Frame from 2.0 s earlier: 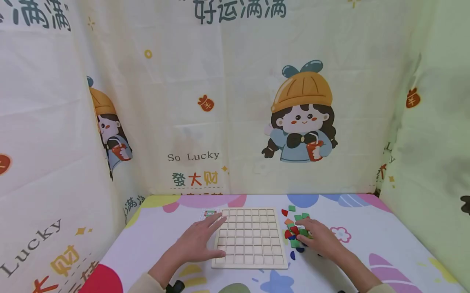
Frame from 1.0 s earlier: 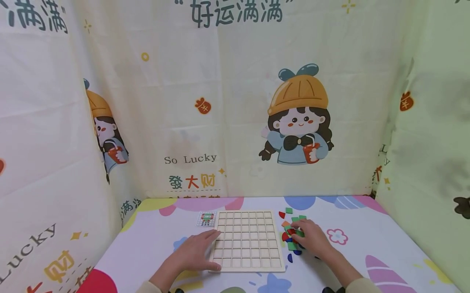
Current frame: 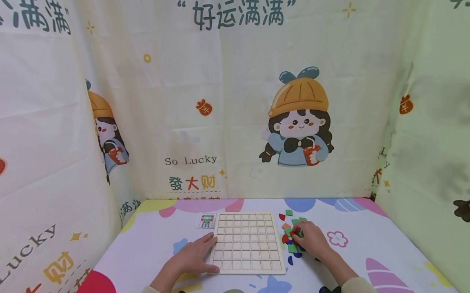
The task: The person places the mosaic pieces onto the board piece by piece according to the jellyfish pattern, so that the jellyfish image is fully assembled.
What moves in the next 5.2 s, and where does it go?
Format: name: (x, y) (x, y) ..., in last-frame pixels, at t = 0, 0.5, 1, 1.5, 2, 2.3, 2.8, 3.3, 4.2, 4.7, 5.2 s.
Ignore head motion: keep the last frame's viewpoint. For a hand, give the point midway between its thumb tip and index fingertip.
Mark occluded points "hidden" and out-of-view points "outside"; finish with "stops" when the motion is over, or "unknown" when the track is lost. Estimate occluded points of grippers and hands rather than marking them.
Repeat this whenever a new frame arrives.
red quarter-circle mosaic piece: (292, 234) (292, 233) (287, 231) (272, 232) (261, 232) (255, 229) (247, 227) (239, 224) (231, 223) stops
right hand: (293, 238) (292, 237) (286, 232) (273, 232) (263, 232) (256, 230) (249, 228) (240, 224) (231, 223) stops

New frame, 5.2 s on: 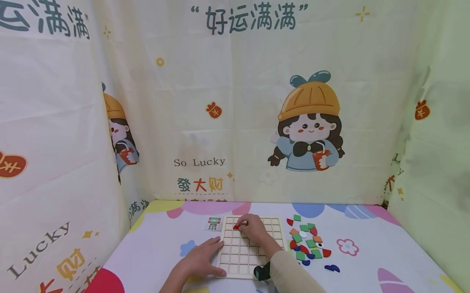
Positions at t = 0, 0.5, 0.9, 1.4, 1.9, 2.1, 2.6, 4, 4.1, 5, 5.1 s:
green square mosaic piece: (297, 238) (297, 238) (297, 238) (297, 238) (297, 238) (297, 238) (297, 238) (295, 238) (293, 237) (265, 230) (261, 229)
right hand: (237, 230) (241, 229) (252, 229) (265, 231) (279, 235) (284, 237) (296, 241) (294, 242) (292, 241) (265, 235) (263, 234)

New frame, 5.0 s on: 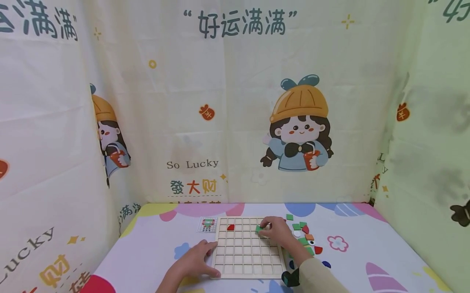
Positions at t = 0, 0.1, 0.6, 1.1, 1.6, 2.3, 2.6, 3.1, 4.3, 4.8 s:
green square mosaic piece: (258, 230) (255, 229) (248, 229) stops
green square mosaic piece: (297, 227) (297, 227) (297, 227) (297, 227) (297, 227) (297, 227) (297, 227) (297, 228) (287, 226) (266, 229)
right hand: (259, 234) (256, 234) (249, 234) (248, 232) (249, 232) (265, 231) (282, 231) (296, 233) (289, 231) (269, 234)

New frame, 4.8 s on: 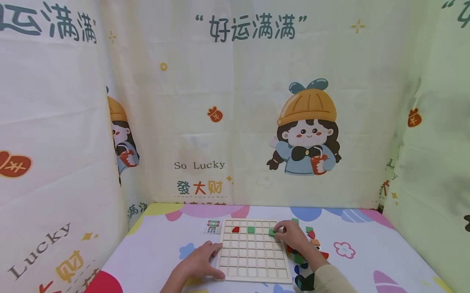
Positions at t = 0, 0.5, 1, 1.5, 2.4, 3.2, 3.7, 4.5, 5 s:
green square mosaic piece: (272, 232) (261, 232) stops
green square mosaic piece: (295, 221) (295, 221) (295, 221) (295, 221) (295, 222) (295, 222) (283, 224) (256, 231) (246, 229)
right hand: (274, 237) (263, 236) (260, 234) (268, 232) (294, 227) (293, 230) (284, 229) (258, 235) (248, 234)

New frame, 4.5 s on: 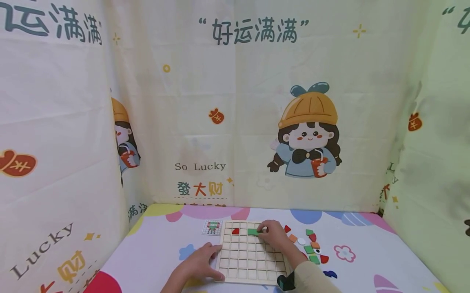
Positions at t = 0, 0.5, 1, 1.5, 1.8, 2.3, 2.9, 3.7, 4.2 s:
green square mosaic piece: (256, 233) (247, 231) stops
red quarter-circle mosaic piece: (287, 229) (287, 229) (287, 229) (287, 229) (287, 229) (287, 229) (290, 227) (273, 232) (272, 235)
right hand: (258, 236) (248, 235) (244, 236) (255, 232) (269, 231) (286, 232) (286, 232) (272, 235) (272, 237)

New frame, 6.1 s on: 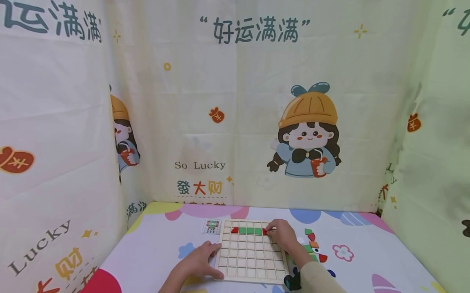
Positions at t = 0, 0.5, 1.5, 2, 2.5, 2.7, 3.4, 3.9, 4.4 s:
orange square mosaic piece: (314, 244) (314, 244) (314, 245) (313, 244) (305, 243) (297, 241) (269, 240) stops
right hand: (266, 235) (269, 234) (312, 245) (315, 250) (307, 247) (297, 246) (270, 243) (267, 243) (272, 242)

